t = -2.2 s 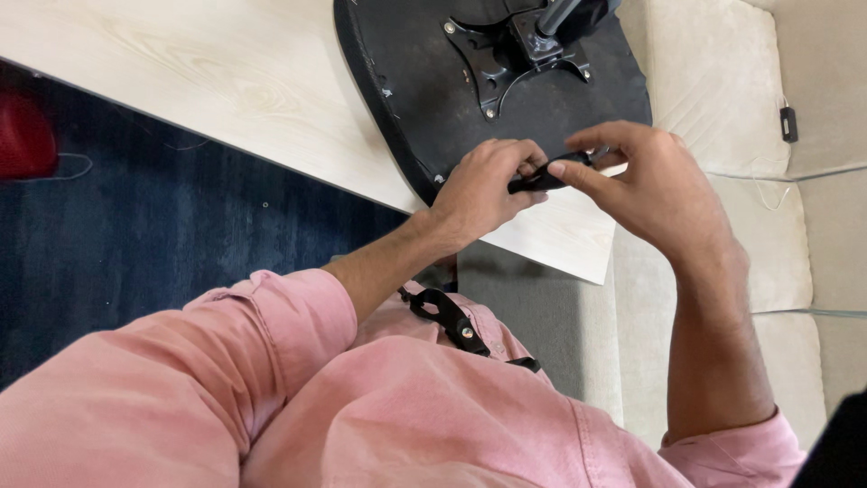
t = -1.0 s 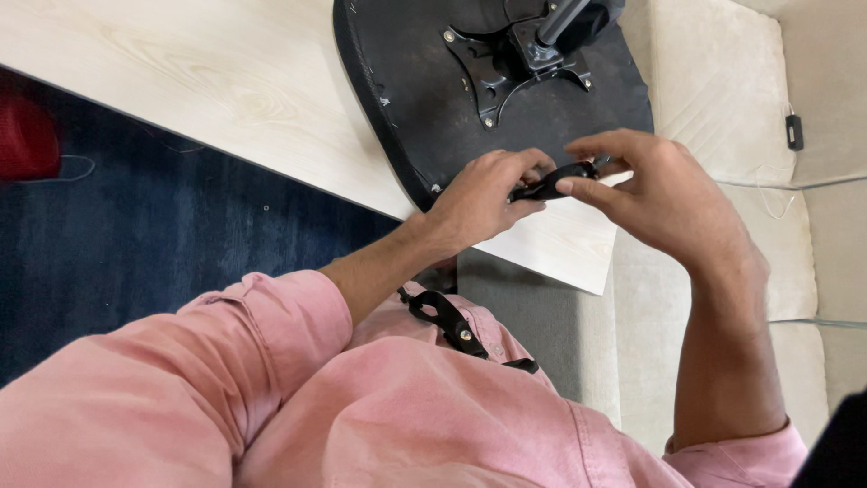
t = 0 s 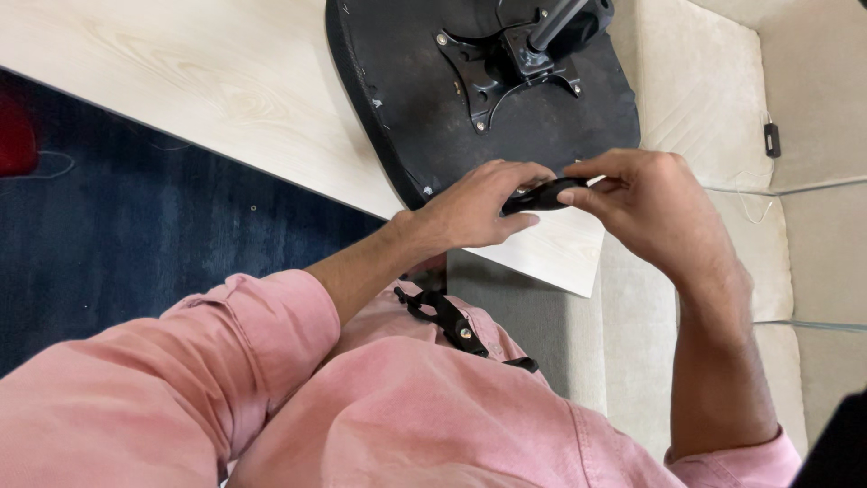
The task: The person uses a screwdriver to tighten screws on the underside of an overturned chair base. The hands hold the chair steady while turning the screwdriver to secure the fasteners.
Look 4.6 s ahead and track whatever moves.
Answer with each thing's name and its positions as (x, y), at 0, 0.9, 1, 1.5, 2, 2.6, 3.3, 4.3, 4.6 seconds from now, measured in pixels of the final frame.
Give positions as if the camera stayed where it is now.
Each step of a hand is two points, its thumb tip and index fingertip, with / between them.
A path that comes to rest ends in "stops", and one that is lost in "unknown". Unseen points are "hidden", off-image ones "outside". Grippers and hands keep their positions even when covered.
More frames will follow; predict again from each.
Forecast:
black-handled screwdriver: (542, 198) (540, 198) (542, 197) (542, 186) (542, 186) (543, 180) (543, 193) stops
left hand: (537, 224)/(552, 178) (540, 214)/(540, 184) (541, 214)/(538, 190) (537, 209)/(534, 187) (533, 208)/(534, 189) (535, 206)/(531, 184) (535, 215)/(535, 183) stops
right hand: (562, 197)/(570, 173) (546, 182)/(567, 187) (553, 181)/(570, 186) (562, 176)/(578, 167) (561, 196)/(550, 164) (555, 186)/(562, 154) (560, 180)/(573, 167) (560, 188)/(575, 157) (566, 184)/(578, 170)

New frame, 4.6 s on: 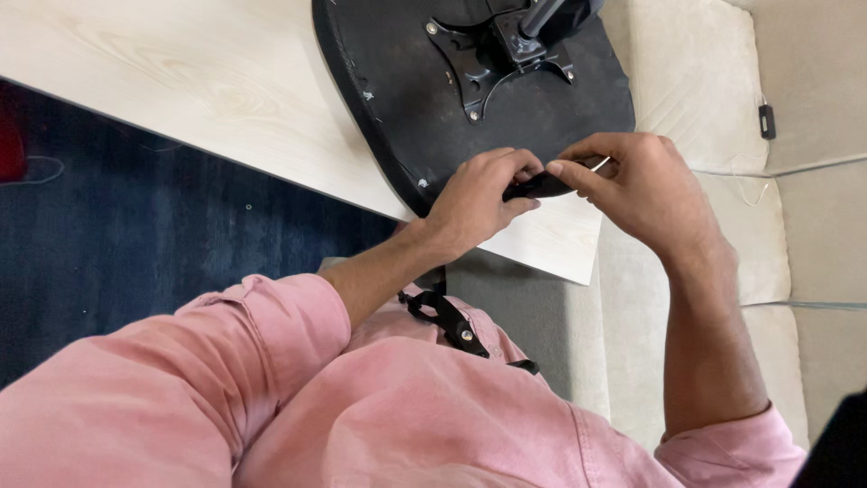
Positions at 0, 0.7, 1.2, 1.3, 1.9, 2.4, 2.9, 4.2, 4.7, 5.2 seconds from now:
right hand: (562, 177)/(573, 162) (559, 190)/(562, 164) (566, 196)/(560, 167) (564, 187)/(575, 167) (557, 179)/(581, 169) (547, 177)/(574, 186) (564, 184)/(587, 161) (567, 178)/(578, 155) (562, 175)/(571, 147) (560, 179)/(566, 137)

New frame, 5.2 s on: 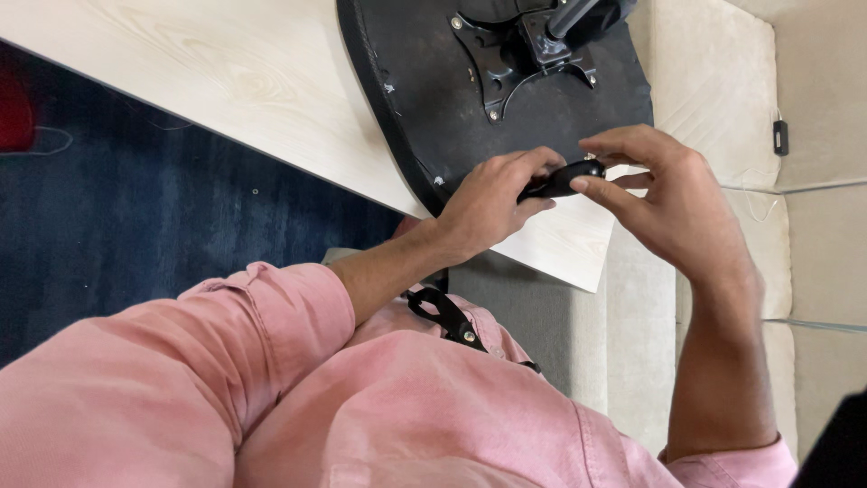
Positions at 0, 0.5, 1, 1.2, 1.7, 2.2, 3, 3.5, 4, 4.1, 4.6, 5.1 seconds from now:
left hand: (557, 202)/(561, 166) (554, 207)/(554, 185) (545, 205)/(552, 173) (547, 224)/(533, 184) (548, 205)/(545, 175) (541, 202)/(552, 171) (543, 196)/(549, 173) (547, 191)/(549, 168) (552, 209)/(542, 185) (552, 208)/(545, 183) (550, 221)/(531, 179) (558, 222)/(536, 179)
right hand: (576, 184)/(583, 142) (572, 162)/(592, 181) (563, 191)/(563, 157) (572, 181)/(591, 168) (571, 199)/(555, 166) (560, 188)/(564, 161) (567, 186)/(570, 151) (562, 189)/(568, 147) (560, 151)/(576, 175) (557, 155)/(572, 170) (571, 188)/(588, 166) (567, 188)/(582, 165)

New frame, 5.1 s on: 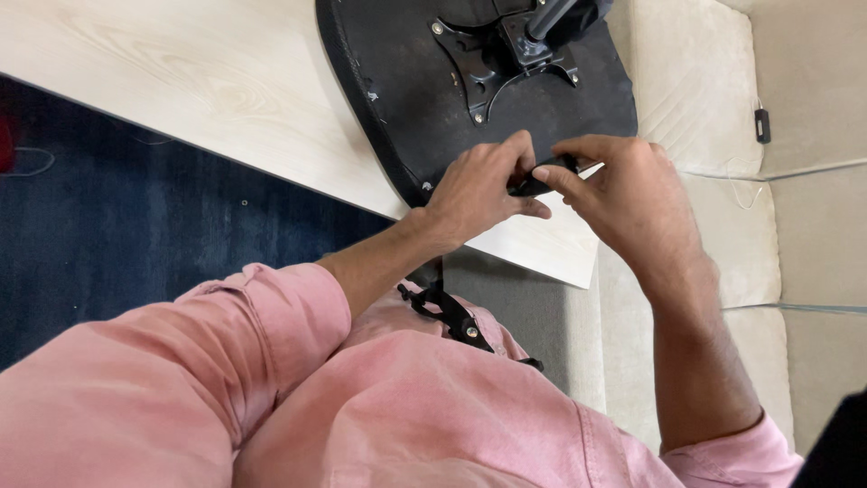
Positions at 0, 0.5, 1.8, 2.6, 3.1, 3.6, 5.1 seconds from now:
black-handled screwdriver: (534, 182) (543, 180) (542, 187) (534, 179) (540, 172) (541, 163) (536, 174)
left hand: (544, 215)/(521, 173) (540, 212)/(531, 172) (541, 208)/(540, 176) (533, 204)/(532, 172) (532, 198)/(532, 169) (539, 188)/(541, 161) (540, 199)/(533, 166)
right hand: (551, 181)/(565, 157) (559, 177)/(564, 155) (567, 179)/(596, 184) (556, 171)/(577, 159) (561, 174)/(577, 149) (554, 174)/(561, 134) (552, 162)/(577, 148)

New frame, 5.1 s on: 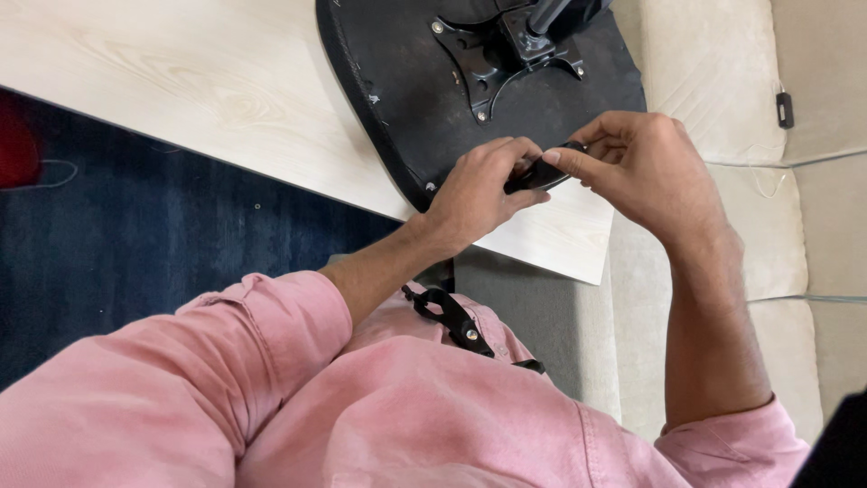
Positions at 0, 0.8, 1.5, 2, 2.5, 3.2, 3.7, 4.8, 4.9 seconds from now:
black-handled screwdriver: (539, 174) (545, 168) (552, 185) (547, 193) (543, 190) stops
left hand: (544, 198)/(536, 165) (545, 201)/(546, 154) (543, 205)/(548, 180) (547, 224)/(531, 188) (542, 224)/(521, 188) (544, 212)/(542, 176) (541, 216)/(533, 179) (538, 208)/(541, 175) (535, 210)/(537, 183)
right hand: (555, 161)/(581, 146) (568, 163)/(567, 134) (581, 188)/(588, 158) (575, 194)/(584, 177) (575, 204)/(587, 179) (551, 178)/(559, 145) (570, 180)/(585, 163) (555, 189)/(551, 154) (563, 184)/(571, 158)

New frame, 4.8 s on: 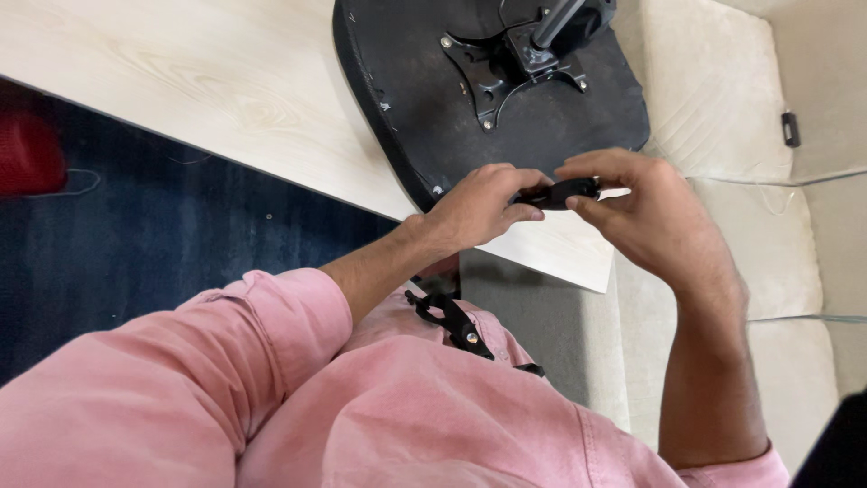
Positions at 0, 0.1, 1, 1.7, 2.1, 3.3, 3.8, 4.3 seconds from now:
black-handled screwdriver: (555, 194) (550, 196) (547, 193) (557, 201) (549, 194) (550, 187) (542, 189) (533, 202)
left hand: (547, 218)/(550, 186) (545, 220)/(547, 194) (549, 214)/(559, 180) (547, 228)/(547, 189) (557, 231)/(560, 170) (547, 212)/(552, 187) (497, 215)/(494, 211) (484, 220)/(481, 225)
right hand: (564, 199)/(560, 165) (572, 194)/(580, 169) (563, 197)/(563, 166) (575, 165)/(592, 198) (562, 179)/(583, 185) (574, 200)/(575, 167) (567, 162)/(591, 177) (561, 207)/(560, 167)

